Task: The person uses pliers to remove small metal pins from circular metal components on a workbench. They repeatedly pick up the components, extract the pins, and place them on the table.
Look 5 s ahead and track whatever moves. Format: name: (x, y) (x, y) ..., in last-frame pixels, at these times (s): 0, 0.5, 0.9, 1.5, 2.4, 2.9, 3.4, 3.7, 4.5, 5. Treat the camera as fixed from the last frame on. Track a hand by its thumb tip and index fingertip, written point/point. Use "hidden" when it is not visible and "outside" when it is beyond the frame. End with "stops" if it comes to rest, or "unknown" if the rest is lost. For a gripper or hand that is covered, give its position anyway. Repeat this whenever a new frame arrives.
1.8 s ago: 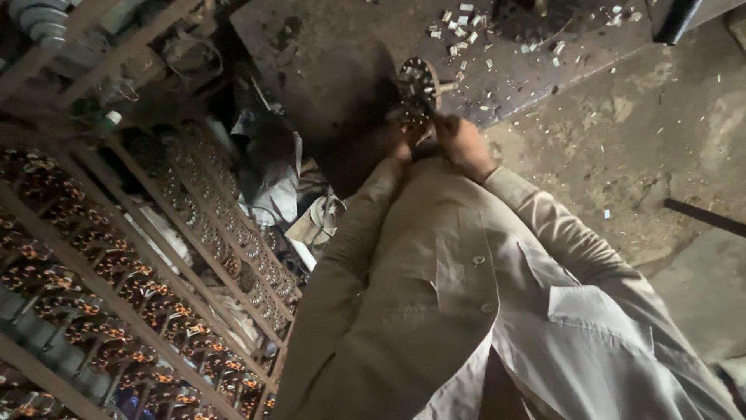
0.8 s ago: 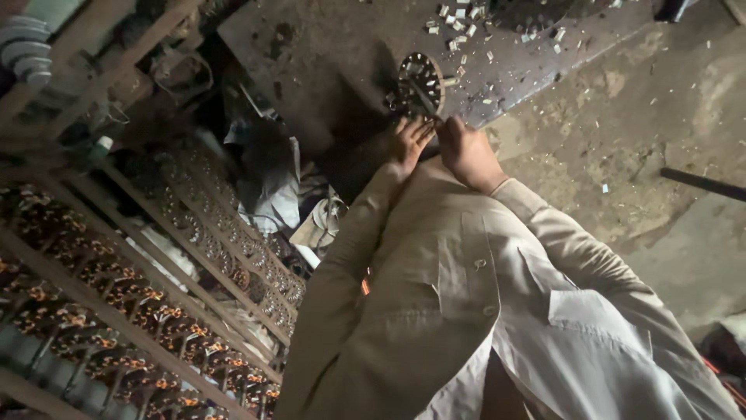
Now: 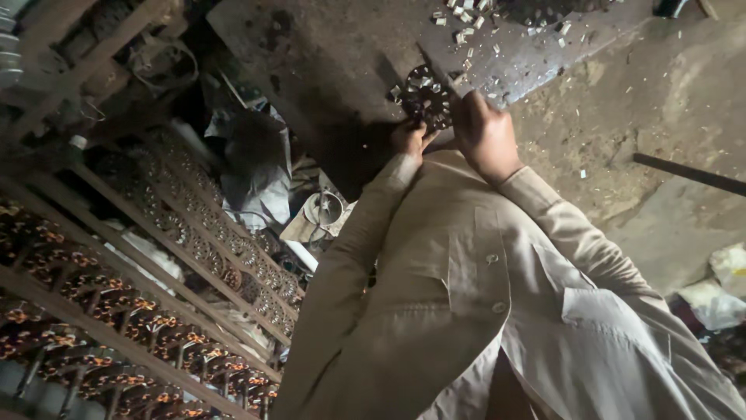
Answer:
slotted metal stator disc with shaft: (427, 97) (433, 103) (433, 103) (430, 98) (430, 108) (442, 117) (437, 107) (436, 106) (439, 102) (425, 81)
green-handled needle-nose pliers: (450, 90) (458, 114) (466, 119) (459, 111) (457, 134) (488, 101) (469, 82) (463, 85) (530, 85) (481, 120)
left hand: (429, 116)/(427, 107) (429, 110)/(424, 103) (426, 111)/(421, 104) (423, 109)/(417, 103) (423, 113)/(413, 114) (449, 126)/(444, 103) (427, 122)/(418, 105) (426, 95)/(412, 87) (451, 99)/(457, 67) (415, 83)/(404, 70)
right hand: (457, 104)/(468, 110) (453, 121)/(459, 123) (464, 120)/(479, 127) (461, 131)/(469, 135) (460, 135)/(464, 133) (488, 117)/(484, 132) (471, 101)/(473, 109) (465, 105)/(468, 111) (519, 107)/(514, 106) (483, 135)/(484, 135)

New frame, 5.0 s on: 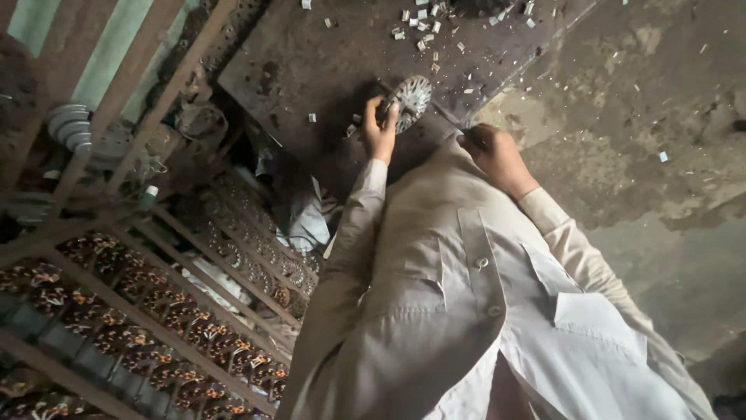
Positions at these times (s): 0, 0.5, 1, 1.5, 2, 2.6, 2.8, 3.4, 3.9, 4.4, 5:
green-handled needle-nose pliers: (459, 126) (438, 132) (437, 112) (459, 115) (454, 112) (444, 113) (454, 118) (447, 114) (449, 123) (447, 128) (443, 118)
left hand: (397, 105)/(387, 96) (407, 92)/(406, 75) (404, 94)/(405, 74) (418, 100)/(409, 69) (416, 94)/(416, 74) (420, 98)/(416, 77) (417, 98)/(412, 66) (415, 100)/(412, 82) (414, 102)/(413, 76) (411, 103)/(414, 76) (416, 107)/(417, 80)
right hand: (462, 140)/(467, 139) (449, 115)/(443, 135) (433, 122)/(441, 126) (461, 126)/(459, 129) (453, 117)/(456, 116) (441, 112)/(446, 125) (451, 122)/(452, 133) (448, 121)/(455, 120) (448, 116)/(445, 130) (446, 128)/(446, 136) (450, 131)/(450, 140)

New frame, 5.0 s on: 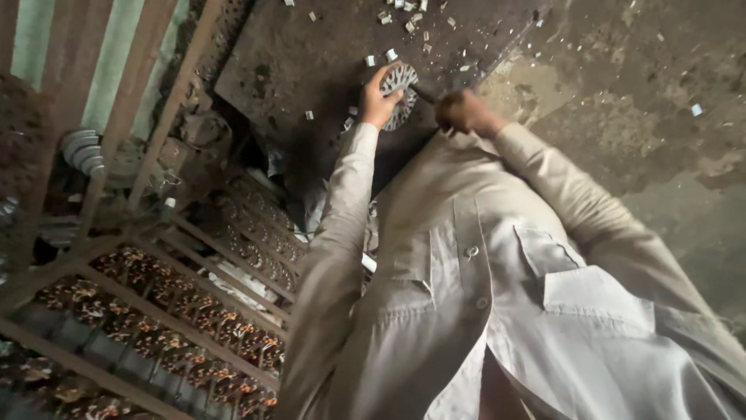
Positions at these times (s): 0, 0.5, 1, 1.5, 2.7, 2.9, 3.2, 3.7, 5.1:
slotted metal stator disc with shaft: (396, 96) (395, 97) (396, 95) (395, 95) (393, 97) (392, 95) (392, 99) (393, 99) (380, 116)
green-handled needle-nose pliers: (432, 102) (439, 117) (439, 115) (438, 117) (442, 119) (439, 122) (439, 123) (438, 121) (422, 136)
left hand: (403, 95)/(399, 67) (399, 94)/(395, 67) (399, 93)/(394, 69) (400, 93)/(394, 69) (395, 96)/(389, 72) (394, 96)/(388, 72) (395, 96)/(389, 73) (397, 97)/(390, 73) (388, 101)/(376, 84)
right hand: (441, 114)/(444, 123) (441, 117)/(441, 126) (441, 115)/(440, 122) (440, 115)/(439, 128) (443, 121)/(444, 126) (439, 118)/(437, 130) (440, 118)/(435, 131) (437, 118)/(435, 134) (422, 132)/(422, 145)

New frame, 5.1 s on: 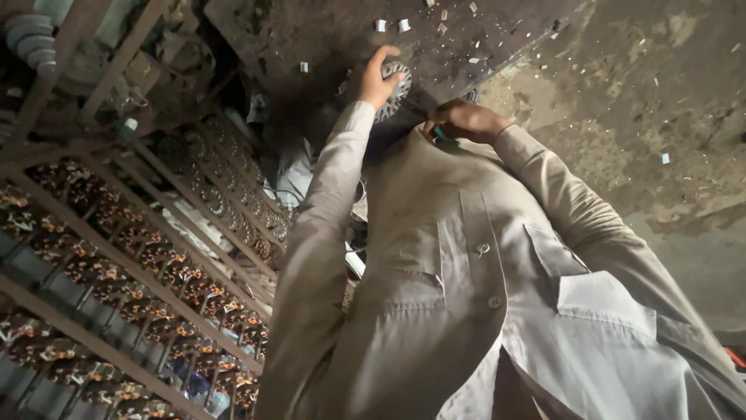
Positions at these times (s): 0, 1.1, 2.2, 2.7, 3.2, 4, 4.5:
green-handled needle-nose pliers: (430, 123) (430, 115) (436, 115) (430, 105) (426, 98) (471, 75) (482, 92)
left hand: (401, 77)/(395, 56) (407, 75)/(403, 56) (407, 81)/(397, 72) (409, 79)/(397, 72) (407, 79)/(404, 72) (394, 102)/(385, 95) (404, 92)/(408, 76)
right hand: (431, 118)/(427, 132) (431, 128)/(436, 128) (442, 129)/(429, 119) (431, 121)/(437, 116) (443, 124)/(442, 113) (472, 95)/(477, 87) (480, 106)/(482, 104)

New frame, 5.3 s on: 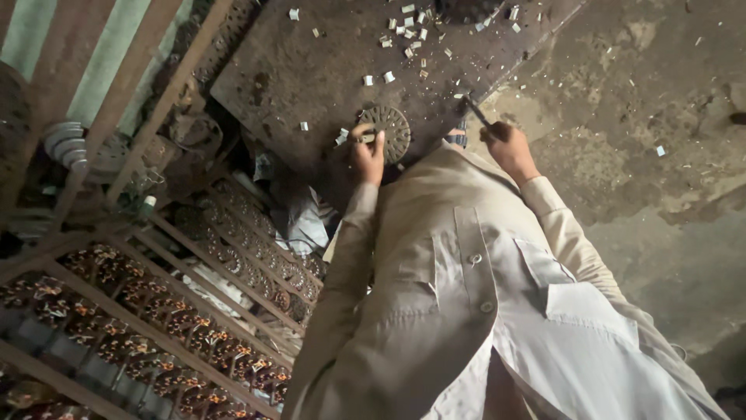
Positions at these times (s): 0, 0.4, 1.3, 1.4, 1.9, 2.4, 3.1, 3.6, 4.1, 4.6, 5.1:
slotted metal stator disc with shaft: (384, 133) (392, 89) (407, 80) (409, 76) (407, 75) (403, 80) (342, 5) (330, 47) (329, 71) (316, 69) (296, 62)
green-handled needle-nose pliers: (481, 118) (529, 149) (448, 112) (456, 87) (465, 94) (501, 92) (512, 111) (508, 114) (504, 120) (506, 126) (503, 128)
left hand: (380, 134)/(368, 132) (399, 102)/(396, 99) (407, 78)/(400, 72) (410, 77)/(401, 74) (408, 80)/(406, 67) (392, 87)/(372, 75) (360, 44)/(350, 41) (342, 72)/(321, 54) (321, 52)/(314, 61) (318, 64)/(314, 79) (297, 58)/(296, 74)
right hand: (484, 130)/(485, 135) (523, 158)/(520, 164) (444, 113)/(455, 107) (446, 116)/(455, 107) (458, 108)/(469, 89) (491, 111)/(515, 97) (498, 128)/(523, 117) (494, 130)/(518, 120) (495, 136)/(518, 127) (493, 142)/(515, 134) (491, 145)/(513, 135)

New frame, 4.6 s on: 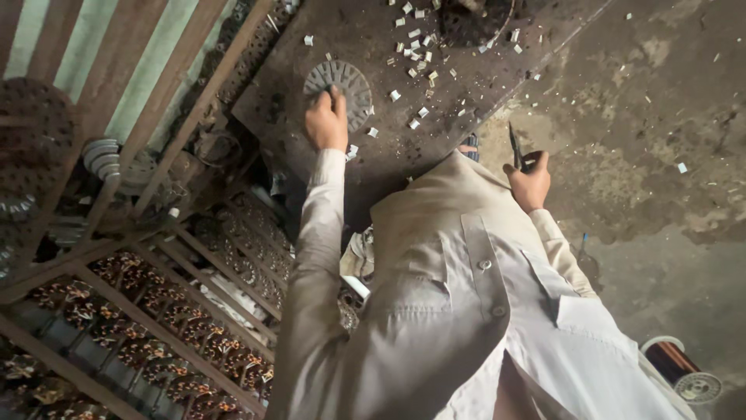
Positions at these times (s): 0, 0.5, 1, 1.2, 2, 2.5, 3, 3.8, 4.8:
slotted metal stator disc with shaft: (338, 96) (321, 89) (342, 109) (375, 119) (398, 47) (398, 41) (369, 56) (300, 11) (352, 34)
green-handled needle-nose pliers: (518, 152) (513, 152) (516, 150) (514, 149) (545, 188) (558, 170) (573, 68) (491, 24) (491, 24)
left hand: (340, 91)/(336, 104) (322, 86)/(320, 100) (329, 109)/(338, 113) (358, 123)/(370, 125) (390, 46)/(401, 48) (402, 42)/(406, 46) (375, 122)/(352, 117) outside/(301, 3) (326, 56)/(326, 66)
right hand: (505, 167)/(527, 159) (504, 169)/(526, 160) (505, 166)/(525, 160) (505, 162)/(520, 159) (520, 192)/(532, 196) (526, 172)/(539, 175) (526, 75)/(536, 78) (523, 167)/(511, 171) (496, 242)/(489, 238)

